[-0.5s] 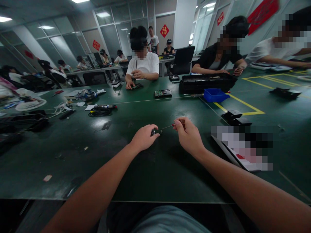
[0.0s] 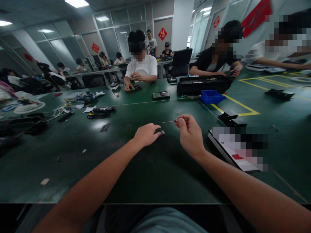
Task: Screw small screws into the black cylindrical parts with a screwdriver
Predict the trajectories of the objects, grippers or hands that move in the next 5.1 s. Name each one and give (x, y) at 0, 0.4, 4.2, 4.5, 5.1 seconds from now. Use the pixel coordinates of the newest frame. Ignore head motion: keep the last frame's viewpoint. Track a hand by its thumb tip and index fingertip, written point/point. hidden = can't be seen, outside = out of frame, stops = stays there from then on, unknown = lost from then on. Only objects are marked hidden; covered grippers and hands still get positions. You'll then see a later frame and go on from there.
small red-handled screwdriver: (174, 121) (174, 122) (169, 126) stops
black cylindrical part: hidden hidden hidden (51, 133) (132, 122)
right hand: (180, 118)/(177, 119) (179, 119)/(175, 119) (172, 122)/(170, 123) stops

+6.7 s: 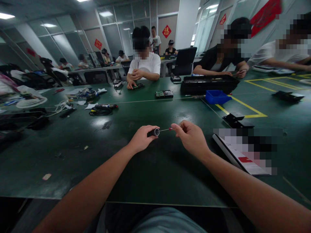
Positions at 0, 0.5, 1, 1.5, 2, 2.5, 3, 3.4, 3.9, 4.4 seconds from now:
right hand: (172, 125)/(176, 133) (175, 124)/(170, 129) (176, 124)/(174, 124) (181, 119)/(179, 123) (178, 121)/(176, 123) (173, 124)/(177, 133) (175, 125)/(170, 131) (175, 126)/(170, 129) (181, 118)/(177, 124) (181, 118)/(178, 122)

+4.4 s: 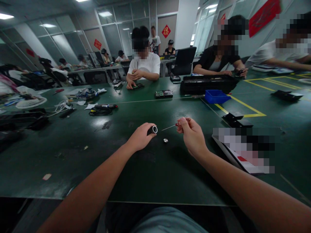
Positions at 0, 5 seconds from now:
small red-handled screwdriver: (175, 125) (171, 131)
left hand: (155, 134)/(157, 128) (55, 125)/(53, 119)
right hand: (180, 118)/(177, 122) (173, 122)/(170, 128)

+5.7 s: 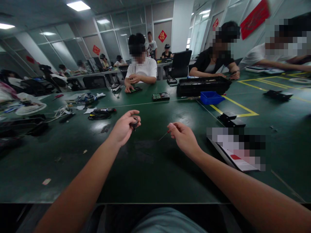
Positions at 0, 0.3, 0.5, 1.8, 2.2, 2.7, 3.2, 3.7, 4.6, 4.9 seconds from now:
black cylindrical part: (134, 123) (149, 134) (150, 137) (150, 134) stops
left hand: (136, 122)/(138, 113) (151, 139)/(156, 130) (147, 141)/(156, 134) (154, 138)/(156, 130) stops
right hand: (169, 123)/(167, 129) (168, 124)/(167, 131) (166, 126)/(167, 134) (166, 127)/(172, 134) (166, 131)/(165, 132) (168, 128)/(165, 127) (168, 127)/(165, 130) (168, 128)/(165, 130) (174, 122)/(173, 126) (172, 123)/(170, 126)

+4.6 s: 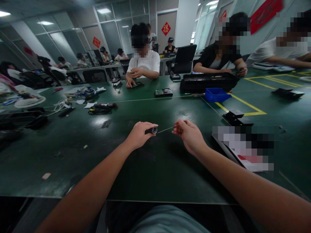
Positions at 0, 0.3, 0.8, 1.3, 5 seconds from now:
left hand: (154, 134)/(158, 126) (156, 134)/(159, 127) (156, 135)/(159, 127) (155, 137)/(158, 129) (17, 145)/(12, 142)
right hand: (178, 119)/(176, 123) (176, 119)/(174, 123) (174, 122)/(172, 125) (174, 123)/(173, 126) (171, 124)/(169, 128)

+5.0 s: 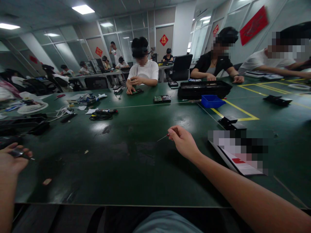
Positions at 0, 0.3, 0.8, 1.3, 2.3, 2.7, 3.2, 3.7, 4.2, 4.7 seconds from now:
black cylindrical part: (18, 154) (35, 143) (81, 121) (132, 122) (150, 134) (151, 135) stops
left hand: (20, 150)/(16, 147) (37, 140)/(34, 136) (82, 118)/(83, 111) (134, 122)/(139, 112) (153, 138)/(156, 130) (154, 138)/(157, 130) stops
right hand: (169, 130)/(168, 133) (169, 130)/(167, 133) (169, 130)/(167, 133) (169, 130)/(167, 133) (173, 128)/(171, 128) (172, 128)/(170, 127) (169, 128)/(176, 140) (167, 134)/(166, 133) (170, 132)/(165, 131) (173, 126)/(170, 128)

